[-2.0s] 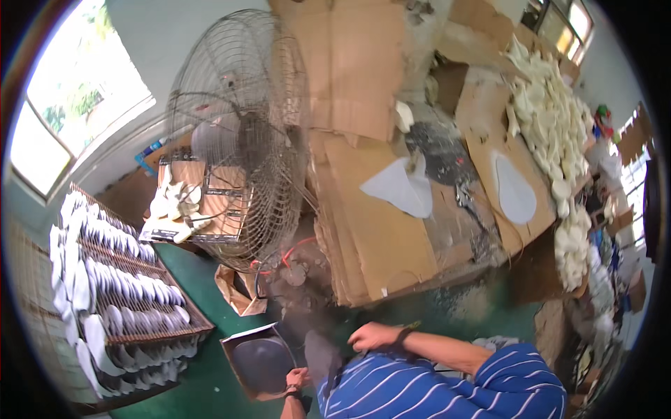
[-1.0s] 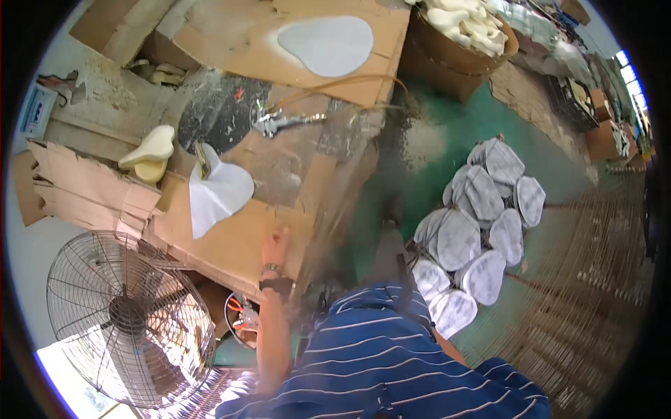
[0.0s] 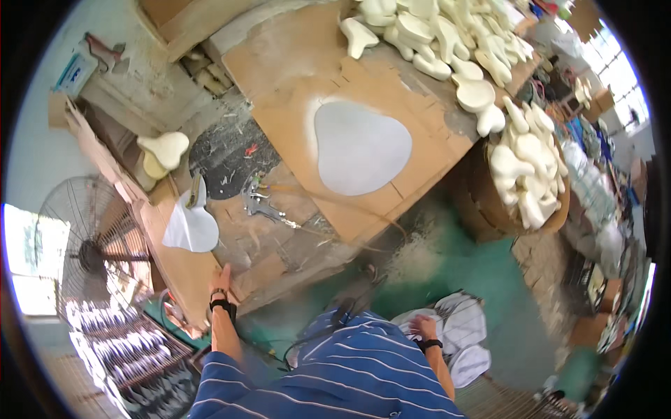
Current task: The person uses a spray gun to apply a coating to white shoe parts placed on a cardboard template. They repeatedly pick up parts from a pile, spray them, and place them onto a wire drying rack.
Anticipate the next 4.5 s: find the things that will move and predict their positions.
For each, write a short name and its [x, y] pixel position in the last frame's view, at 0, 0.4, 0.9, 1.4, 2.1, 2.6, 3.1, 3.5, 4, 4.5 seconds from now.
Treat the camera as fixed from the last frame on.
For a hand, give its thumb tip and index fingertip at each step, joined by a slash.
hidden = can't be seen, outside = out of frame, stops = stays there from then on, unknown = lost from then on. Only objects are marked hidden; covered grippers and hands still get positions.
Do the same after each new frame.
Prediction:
metal spray gun: [258, 204] [258, 204] [282, 204] [477, 139] [529, 170] [535, 173] [540, 149] [539, 156] [530, 152] [535, 168]
left hand: [232, 266]/[226, 272] [298, 228]/[286, 232] [297, 206]/[309, 206] [499, 181]/[494, 170] [383, 282]/[380, 284] [388, 293]/[386, 292] [386, 275]/[383, 270] [386, 292]/[386, 288] [386, 280]/[383, 277] [389, 286]/[384, 282]
right hand: [415, 317]/[412, 317] [467, 285]/[464, 285] [474, 236]/[471, 230] [494, 165]/[482, 136] [532, 180]/[523, 172] [539, 188]/[526, 163] [540, 167]/[530, 137] [539, 173]/[530, 144] [531, 167]/[518, 138] [540, 184]/[524, 158]

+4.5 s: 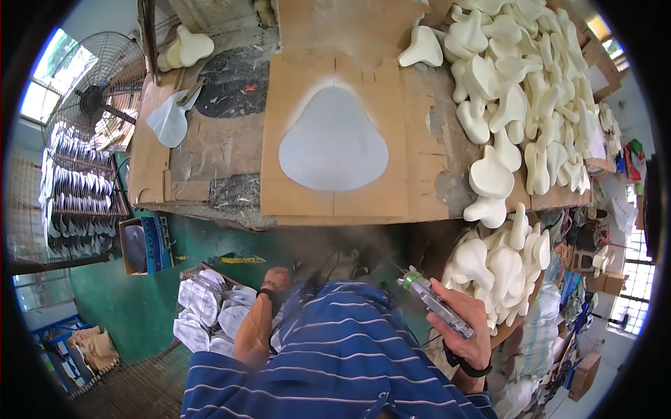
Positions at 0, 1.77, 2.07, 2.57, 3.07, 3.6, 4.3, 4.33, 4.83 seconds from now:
metal spray gun: [434, 302] [467, 279] [462, 274] [461, 277] [455, 298] [463, 293] [439, 306] [443, 305] [411, 315]
left hand: [286, 275]/[287, 269] [290, 270]/[292, 264] [289, 267]/[291, 261] [288, 273]/[289, 266] [290, 271]/[291, 269] [286, 271]/[287, 265] [286, 212]/[285, 208] [287, 207]/[286, 203] [295, 177]/[288, 174]
right hand: [433, 318]/[436, 281] [457, 294]/[469, 262] [449, 290]/[467, 256] [447, 289]/[463, 259] [444, 313]/[458, 279] [452, 303]/[468, 274] [426, 316]/[442, 289] [429, 313]/[446, 288] [395, 322]/[420, 291]

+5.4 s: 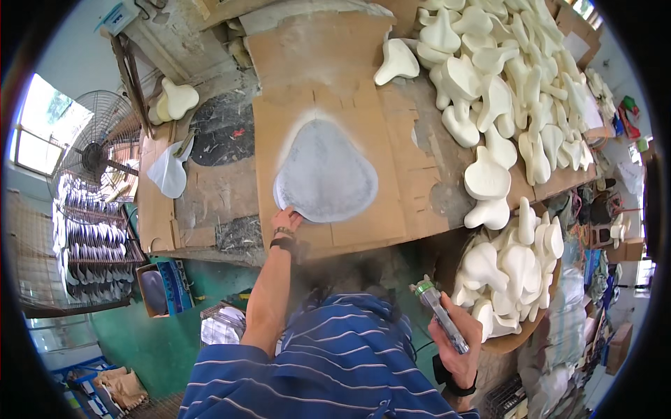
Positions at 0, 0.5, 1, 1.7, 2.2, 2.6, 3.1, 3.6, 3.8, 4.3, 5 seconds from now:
metal spray gun: [441, 315] [445, 311] [423, 287] [365, 292] [305, 318] [272, 327] [273, 340] [279, 347] [282, 348] [282, 347] [296, 339]
white pear-shaped fabric piece: [325, 174] [334, 163] [244, 161] [249, 341] [289, 385] [294, 389] [331, 411] outside [367, 414] outside [357, 387]
left hand: [290, 206]/[288, 206] [292, 178]/[292, 178] [208, 195]/[207, 151] [257, 355]/[250, 348] [294, 378]/[293, 375] [304, 391]/[308, 390] [343, 414]/[348, 411] outside [383, 417]/[383, 415] outside [328, 348]/[332, 347]
right hand: [429, 328]/[443, 297] [435, 323]/[448, 295] [423, 298]/[422, 274] [378, 300]/[360, 286] [315, 326]/[311, 319] [282, 333]/[280, 329] [281, 345]/[273, 338] [287, 352]/[274, 344] [289, 352]/[276, 345] [292, 350]/[285, 346] [305, 344]/[292, 337]

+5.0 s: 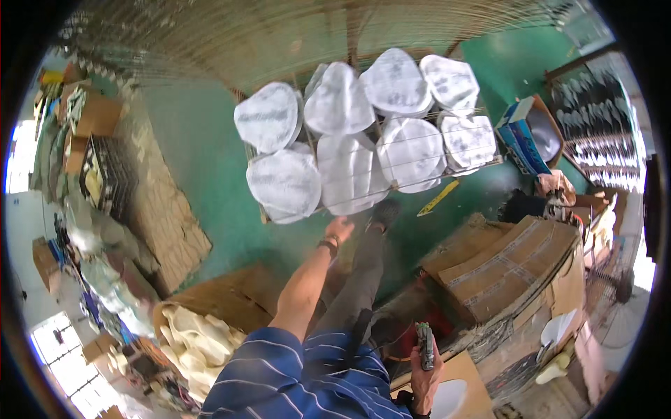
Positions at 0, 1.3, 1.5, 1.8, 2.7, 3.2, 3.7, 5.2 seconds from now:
metal spray gun: [426, 346] outside outside outside outside outside outside outside
right hand: [415, 353]/[430, 336] outside outside outside outside outside outside outside

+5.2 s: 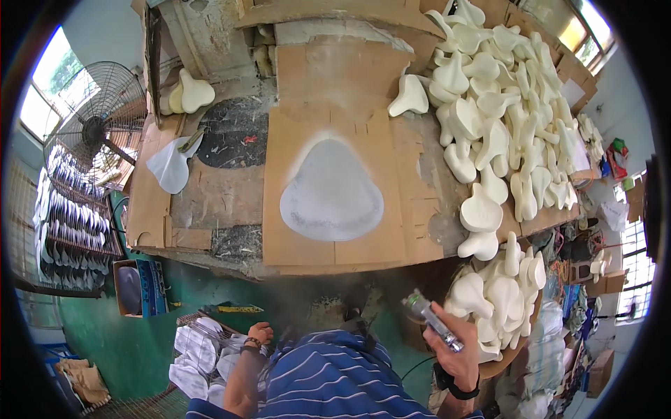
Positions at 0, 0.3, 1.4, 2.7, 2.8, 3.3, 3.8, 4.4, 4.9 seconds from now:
metal spray gun: [433, 322] [428, 323] [454, 322] [472, 296] [476, 289] [460, 301] [474, 307] [450, 298] [401, 304]
white pear-shaped fabric piece: [331, 194] [331, 194] [331, 194] [331, 194] [331, 194] [330, 194] [331, 191] [358, 235] outside
left hand: [269, 330]/[268, 324] [269, 331]/[268, 325] [272, 330]/[271, 325] [297, 237]/[287, 231] [298, 237]/[288, 231] [296, 235]/[288, 232] [289, 225]/[290, 223] [249, 280]/[242, 240] [264, 389]/[247, 377]
right hand: [428, 334]/[437, 304] [425, 336]/[432, 307] [449, 339]/[457, 306] [469, 305]/[473, 282] [470, 301]/[475, 279] [454, 316]/[460, 282] [467, 317]/[476, 288] [446, 310]/[446, 286] [400, 316]/[395, 299]

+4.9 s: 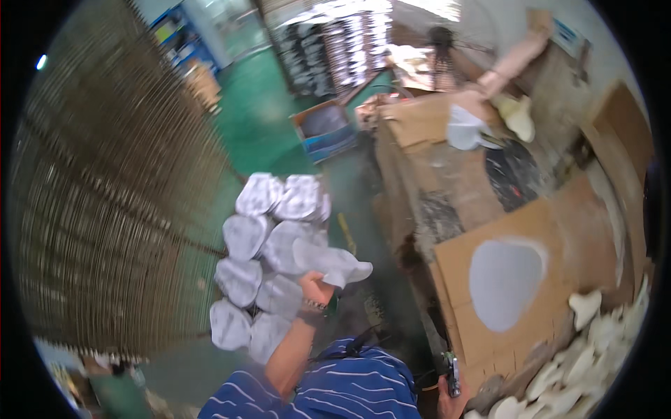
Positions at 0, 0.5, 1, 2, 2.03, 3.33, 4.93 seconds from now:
metal spray gun: [452, 374] [407, 324] [393, 303] outside outside outside [473, 408]
white pear-shaped fabric piece: [330, 262] [238, 267] [271, 286] [342, 258] stops
left hand: [319, 275]/[325, 257] [259, 293]/[258, 291] [302, 319]/[308, 321] [352, 277]/[350, 281] [355, 275]/[354, 278] [383, 275]/[386, 273] [373, 272]/[375, 270]
right hand: [443, 378]/[452, 368] [401, 335]/[405, 317] [383, 313]/[395, 308] outside/[470, 418] outside outside [461, 412]/[486, 401]

